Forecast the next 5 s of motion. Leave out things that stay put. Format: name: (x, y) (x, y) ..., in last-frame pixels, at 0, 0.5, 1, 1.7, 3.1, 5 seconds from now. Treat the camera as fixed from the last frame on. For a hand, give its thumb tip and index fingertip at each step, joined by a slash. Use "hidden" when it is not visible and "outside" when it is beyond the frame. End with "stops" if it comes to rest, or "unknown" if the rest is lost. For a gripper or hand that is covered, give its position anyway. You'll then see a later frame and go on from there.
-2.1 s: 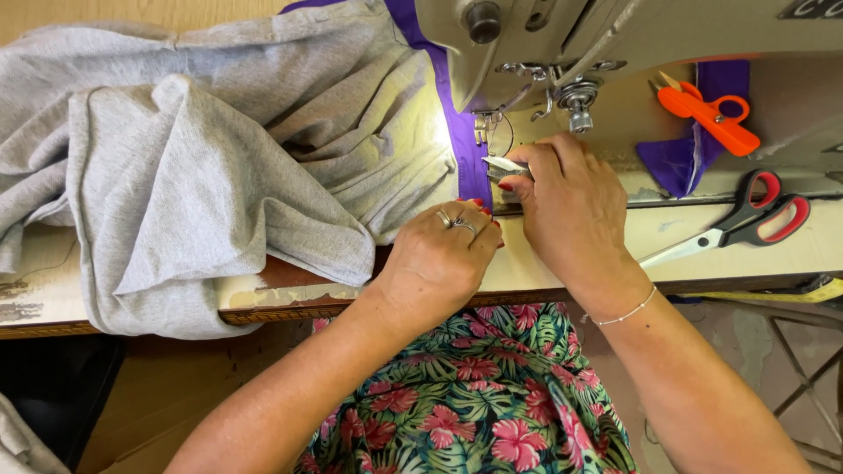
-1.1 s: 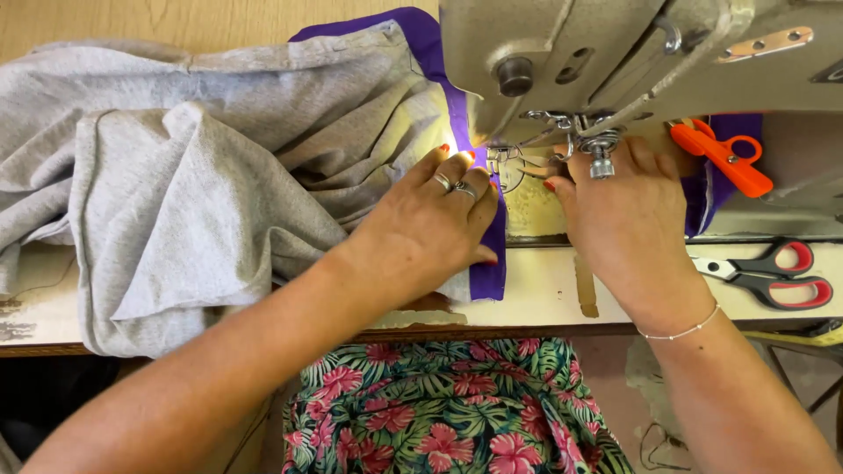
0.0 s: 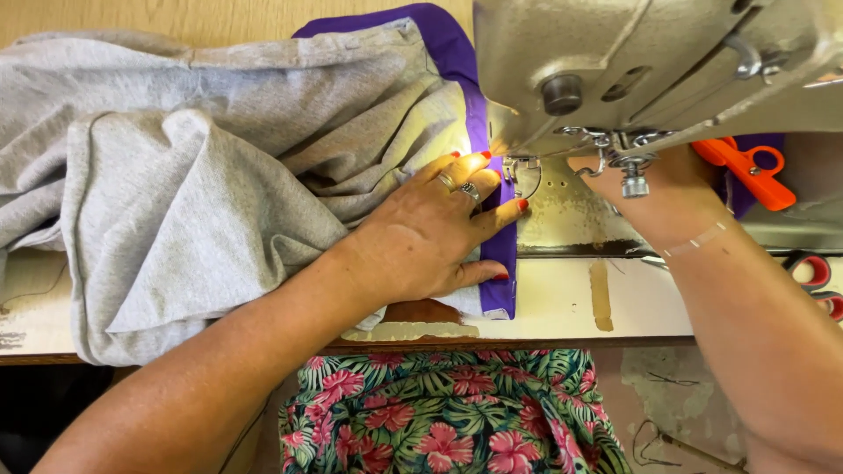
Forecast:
grey garment with purple trim: (257, 184) (278, 197) (279, 202) (282, 191) (266, 191) (268, 203)
left hand: (515, 272)/(518, 204) (533, 353)/(504, 286) (559, 354)/(501, 303) (522, 291)/(500, 235) (522, 272)/(508, 200) (500, 210)/(509, 213)
right hand: (597, 151)/(603, 171) (555, 233)/(539, 211) (580, 213)/(563, 230) (584, 155)/(565, 158) (536, 162)/(551, 168) (756, 221)/(727, 209)

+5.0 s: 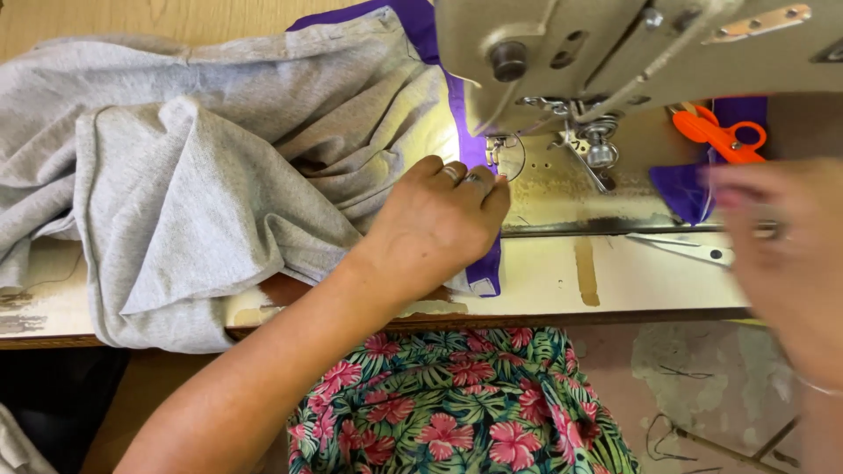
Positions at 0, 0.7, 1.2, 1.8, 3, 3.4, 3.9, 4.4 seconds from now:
silver metal thread snips: (586, 158) (566, 166) (554, 171) (540, 174) (614, 155) (619, 150) stops
left hand: (484, 188)/(492, 189) (453, 177)/(468, 197) (456, 170)/(472, 181) (450, 183)/(461, 191) (555, 391)/(540, 259) (533, 321)/(490, 272) (464, 289)/(469, 254) (489, 312)/(484, 293)
right hand: (733, 188)/(707, 179) (626, 158)/(614, 165) (543, 179)/(547, 167) (527, 172)/(533, 163) (615, 161)/(615, 141) (537, 224)/(541, 212) (524, 268)/(522, 265) (523, 271)/(526, 267)

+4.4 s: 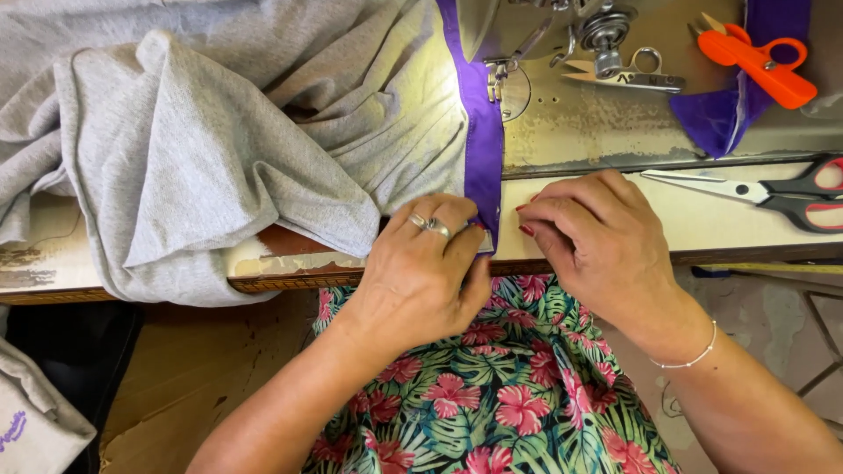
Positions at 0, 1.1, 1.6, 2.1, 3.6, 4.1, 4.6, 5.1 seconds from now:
left hand: (487, 253)/(482, 235) (510, 221)/(487, 144) (503, 241)/(488, 206) (473, 241)/(478, 229) (489, 241)/(500, 224) (489, 242)/(500, 223) (487, 242)/(499, 223) (489, 235)/(503, 224)
right hand: (525, 213)/(527, 208) (537, 182)/(530, 171) (618, 389)/(608, 393) (532, 109)/(489, 121) (511, 108)/(495, 118) (511, 122)/(486, 123) (496, 125)/(499, 121) (489, 142)/(488, 140)

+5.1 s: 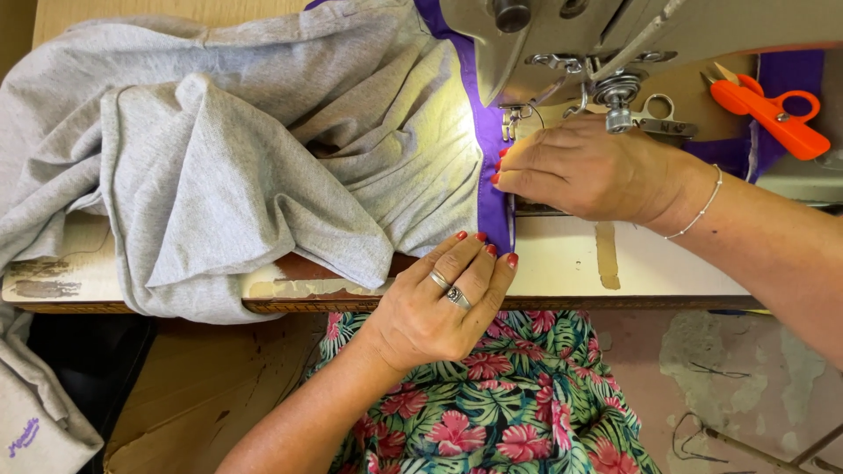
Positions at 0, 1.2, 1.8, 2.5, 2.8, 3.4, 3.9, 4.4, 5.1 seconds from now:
left hand: (502, 273)/(515, 262) (504, 275)/(508, 268) (491, 279)/(502, 276) (486, 254)/(480, 260) (448, 233)/(442, 237) (439, 234)/(436, 228) (447, 238)/(441, 237) (448, 242)/(448, 244) (458, 246)/(461, 246)
right hand: (504, 180)/(503, 176) (513, 249)/(509, 245) (522, 204)/(540, 195) (505, 189)/(514, 186) (506, 190)/(523, 167) (467, 206)/(479, 195) (463, 206)/(478, 200) (475, 208)/(481, 215) (470, 217)/(469, 217)

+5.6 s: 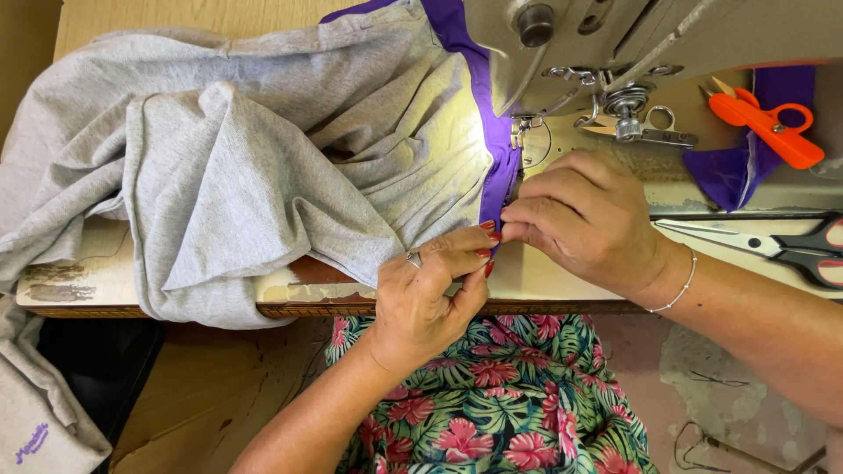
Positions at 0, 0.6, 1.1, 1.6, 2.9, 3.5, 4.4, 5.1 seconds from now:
grey garment with purple trim: (283, 167) (288, 163) (294, 166) (303, 163) (299, 164) (292, 164) stops
left hand: (484, 258)/(483, 263) (514, 267)/(512, 275) (517, 248)/(512, 197) (532, 225)/(538, 211) (505, 211)/(513, 188) (509, 210)/(518, 188) (512, 215)/(521, 195) (515, 221)/(526, 211)
right hand: (496, 219)/(513, 213) (515, 248)/(519, 244) (527, 247)/(541, 251) (539, 242)/(526, 236) (524, 165)/(520, 173) (512, 186)/(518, 193) (528, 164)/(533, 168) (523, 169)/(532, 170)

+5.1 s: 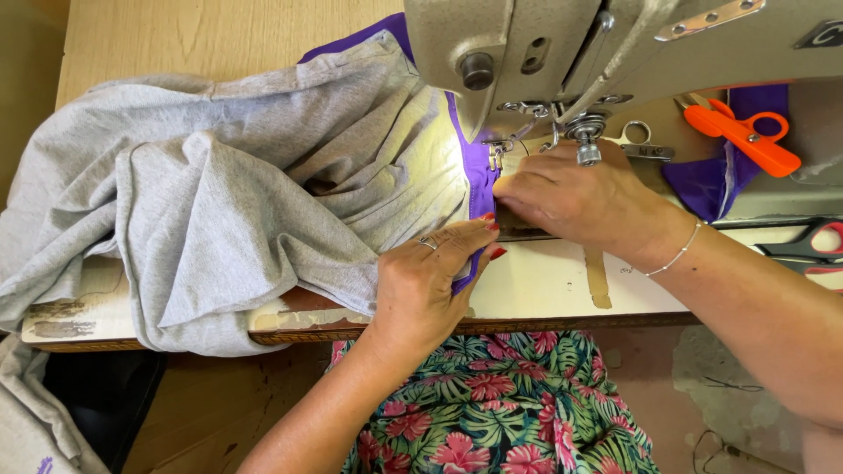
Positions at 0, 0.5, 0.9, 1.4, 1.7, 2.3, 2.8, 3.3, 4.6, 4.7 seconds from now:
left hand: (490, 243)/(499, 233) (489, 244)/(501, 232) (491, 242)/(500, 232) (502, 249)/(507, 241) (506, 252)/(511, 244) (489, 239)/(499, 226) (497, 243)/(503, 226) (506, 249)/(513, 250) (502, 283)/(499, 265) (498, 283)/(501, 264)
right hand: (499, 190)/(508, 190) (521, 185)/(525, 186) (514, 182)/(519, 190) (509, 199)/(520, 207) (522, 186)/(519, 188) (499, 186)/(507, 193) (505, 189)/(502, 200) (517, 210)/(540, 215) (506, 223)/(504, 228) (504, 227)/(502, 231)

